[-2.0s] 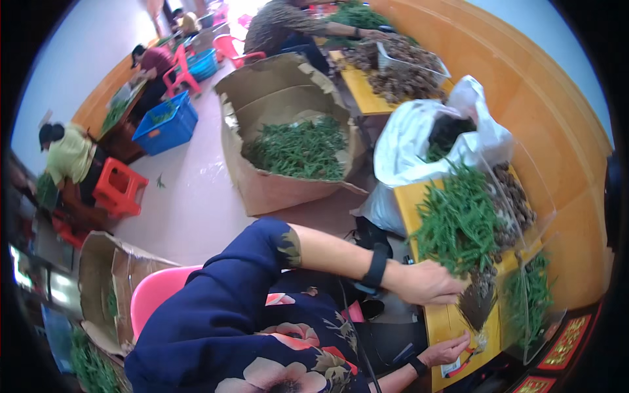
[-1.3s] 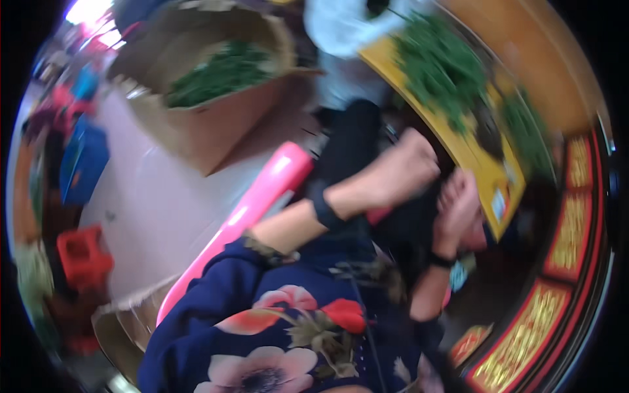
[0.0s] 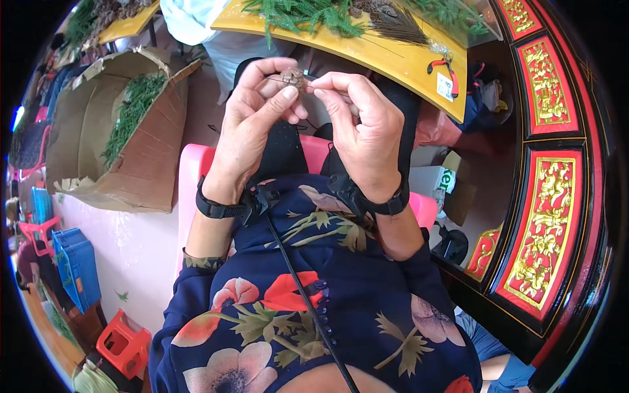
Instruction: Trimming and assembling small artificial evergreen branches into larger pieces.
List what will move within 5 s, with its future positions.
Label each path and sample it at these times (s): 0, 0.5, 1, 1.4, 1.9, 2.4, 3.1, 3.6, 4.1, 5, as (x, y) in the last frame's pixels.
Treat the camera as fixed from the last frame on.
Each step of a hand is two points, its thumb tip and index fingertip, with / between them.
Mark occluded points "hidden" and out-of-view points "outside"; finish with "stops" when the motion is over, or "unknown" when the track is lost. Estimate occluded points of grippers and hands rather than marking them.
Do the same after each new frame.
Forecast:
small brown pine cone: (292, 79) (295, 83) (302, 88) (297, 86) (304, 98) (302, 110) (310, 114) (303, 108) (297, 103) (297, 110)
thin brown wire: (306, 82) (312, 83) (312, 87) (312, 89) (314, 93) (316, 101) (308, 98) (310, 96) (306, 93) (302, 100)
left hand: (294, 88)/(294, 66) (296, 94)/(298, 69) (291, 85)/(305, 71) (276, 80)/(299, 68) (286, 89)/(310, 85) (294, 99)/(320, 107) (303, 106)/(312, 109) (309, 104)/(313, 107) (294, 91)/(300, 106) (298, 101)/(306, 113)
right hand: (326, 90)/(325, 82) (333, 89)/(332, 82) (323, 92)/(326, 87) (327, 90)/(330, 84) (334, 90)/(336, 84) (333, 99)/(334, 89) (316, 102)/(311, 94) (317, 96)/(314, 92) (318, 90)/(317, 84) (311, 99)/(311, 99)

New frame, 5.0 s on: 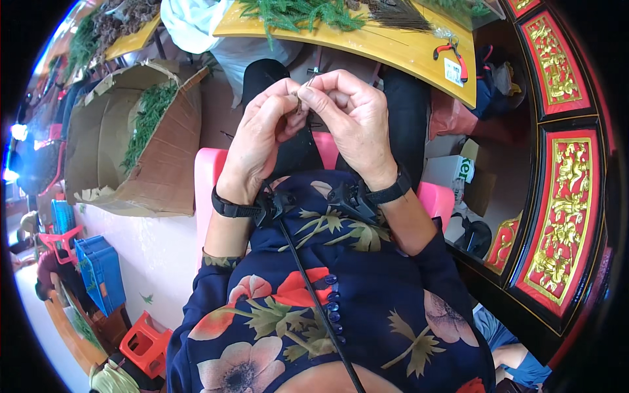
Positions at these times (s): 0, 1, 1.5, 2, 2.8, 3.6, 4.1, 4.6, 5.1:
small brown pine cone: (294, 104) (297, 111) (304, 107) (311, 95) (302, 94) (303, 98) (330, 100) (326, 105) (323, 93)
thin brown wire: (298, 93) (301, 103) hidden hidden (315, 84) (334, 85) (342, 85) (338, 85) (343, 81)
left hand: (294, 95)/(303, 106) (290, 99)/(302, 109) (297, 100)/(306, 112) (317, 96)/(306, 90) (308, 96)/(315, 99) (313, 104)/(307, 84) (339, 209)/(351, 68) outside/(495, 274) (477, 388)/(465, 338)
right hand: (307, 91)/(307, 92) (312, 107)/(308, 92) (318, 100)/(312, 89) (329, 87)/(327, 80) (326, 85)/(320, 76) (319, 83)/(312, 84) (344, 92)/(335, 91) (341, 95)/(332, 96) (342, 84)/(332, 84)

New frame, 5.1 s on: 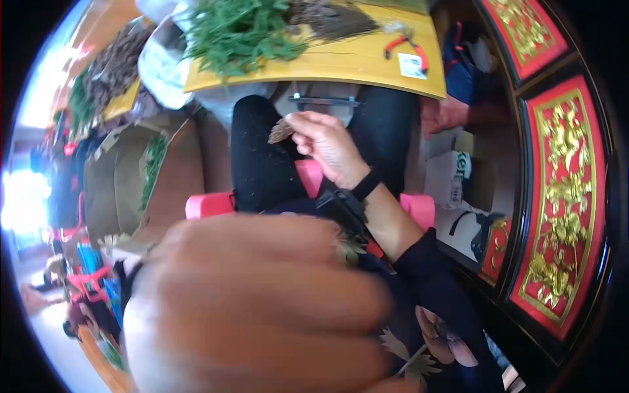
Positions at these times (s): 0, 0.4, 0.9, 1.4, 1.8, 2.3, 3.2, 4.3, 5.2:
small brown pine cone: (280, 132) (288, 131) (295, 125) (267, 106) (285, 117) (279, 113) (265, 117) (269, 136) (281, 136)
green artificial evergreen sprig: (285, 49) (285, 49) (291, 44) (261, 85) (275, 83) (264, 97) (254, 101) (257, 101) (270, 102)
left hand: outside/(304, 388) (251, 51)/(248, 48) (281, 45)/(274, 43) (251, 100)/(246, 96) (215, 97)/(201, 95) (256, 104)/(254, 97) (233, 99)/(242, 94) (254, 105)/(248, 101) (265, 106)/(259, 102)
right hand: (295, 119)/(288, 120) (299, 120)/(293, 121) (309, 114)/(303, 114) (279, 87)/(273, 85) (286, 94)/(284, 94) (281, 98)/(281, 95) (268, 100)/(271, 98) (266, 114)/(271, 115) (281, 114)/(287, 113)

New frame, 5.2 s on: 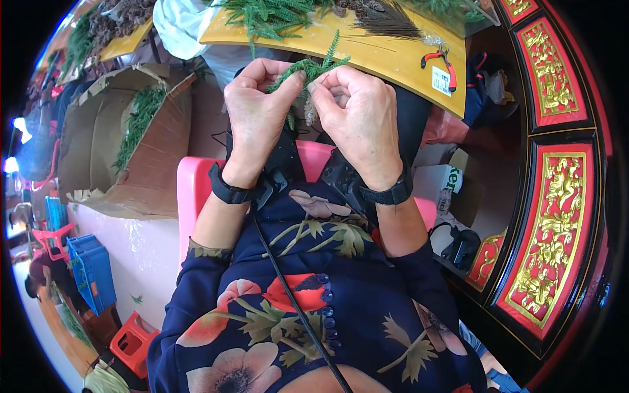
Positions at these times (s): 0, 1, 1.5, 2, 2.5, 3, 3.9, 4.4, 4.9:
small brown pine cone: (311, 110) (283, 68) (282, 72) (281, 76) (280, 80) (257, 90) (260, 91) (261, 99) (243, 89)
thin brown wire: hidden hidden hidden hidden (281, 54) (276, 57) (268, 64) hidden hidden
green artificial evergreen sprig: (309, 73) (278, 59) (276, 55) (282, 48) (291, 72) (270, 82) (274, 84) (277, 93) (260, 82)
left hand: (300, 75)/(293, 70) (266, 57)/(273, 51) (264, 53)/(273, 50) (278, 58)/(280, 53) (275, 58)/(283, 59) (263, 66)/(275, 74) (260, 70)/(267, 69) (267, 77)/(276, 77) (251, 67)/(259, 65)
right hand: (319, 87)/(324, 88) (284, 70)/(290, 60) (285, 63)/(277, 48) (283, 62)/(289, 51) (292, 49)/(288, 48) (280, 47)/(261, 45) (271, 51)/(262, 43) (273, 59)/(268, 55) (268, 42)/(252, 45)

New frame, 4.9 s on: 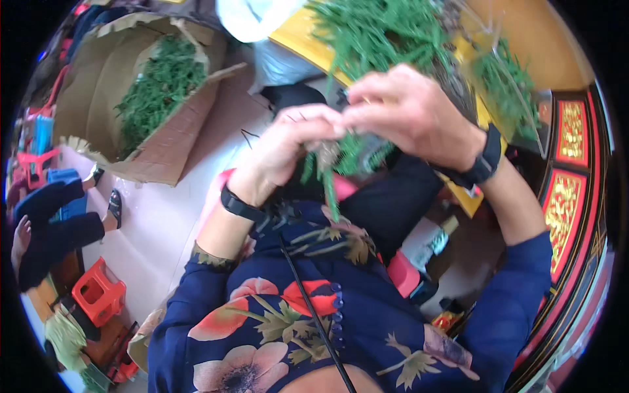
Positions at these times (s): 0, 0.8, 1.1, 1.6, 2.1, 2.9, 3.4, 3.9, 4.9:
small brown pine cone: (327, 154) (327, 153) (324, 164) (335, 159) (345, 156) (349, 156) (366, 161) (363, 157) (357, 157)
green artificial evergreen sprig: (347, 157) (348, 155) (348, 172) (351, 156) (362, 158) (365, 163) (380, 166) (377, 162) (370, 164)
red and black pliers: (487, 180) (487, 180) (487, 180) (487, 180) (481, 167) (478, 184) (430, 167) (425, 168) (424, 169)
left hand: (341, 129)/(349, 129) (343, 131)/(349, 132) (342, 136)/(350, 142) (342, 147)/(346, 143) (355, 136)/(360, 131) (358, 133)/(364, 131) (379, 141)/(383, 140) (375, 139)/(380, 137) (369, 136)/(375, 135)
right hand: (375, 124)/(360, 119) (373, 119)/(367, 111) (376, 128)/(360, 122) (363, 140)/(362, 130) (466, 165)/(487, 172) (465, 197)/(473, 181) (417, 189)/(418, 158) (408, 184)/(409, 162) (401, 182)/(404, 165)

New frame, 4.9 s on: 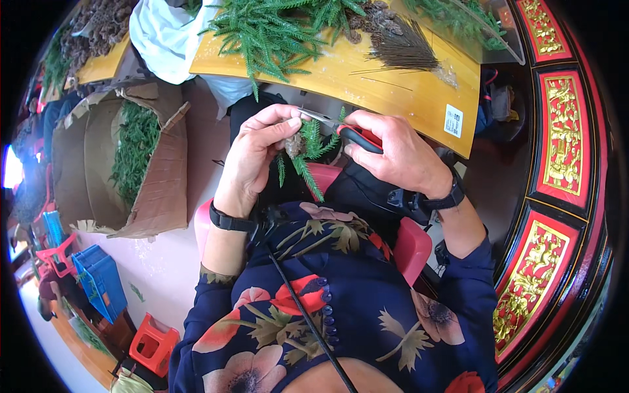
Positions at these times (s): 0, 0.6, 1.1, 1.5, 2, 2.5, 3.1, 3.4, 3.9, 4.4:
small brown pine cone: (293, 144) (285, 132) (280, 135) (283, 138) (281, 140) (281, 141) hidden hidden hidden hidden
green artificial evergreen sprig: (310, 145) (302, 137) (293, 132) (295, 136) (294, 137) (291, 130) (291, 127) (287, 124) (301, 134) (296, 97)
red and black pliers: (346, 130) (325, 111) (320, 113) (323, 118) (324, 119) (323, 123) (325, 122) (322, 118) (344, 118) (368, 92)
left hand: (296, 119)/(301, 114) (285, 108)/(291, 107) (281, 113)/(284, 107) (285, 114)/(288, 111) (285, 116)/(288, 112) (288, 118)/(288, 112) (288, 119)/(285, 110) (284, 114)/(274, 103) (291, 132)/(290, 115) (282, 127)/(264, 94)
right hand: (352, 150)/(350, 130) (355, 117)/(346, 90) (341, 130)/(333, 114) (343, 143)/(333, 134) (344, 144)/(334, 138) (341, 143)/(333, 132) (336, 139)/(332, 121) (337, 132)/(334, 116) (344, 139)/(341, 119) (370, 115)/(368, 99)

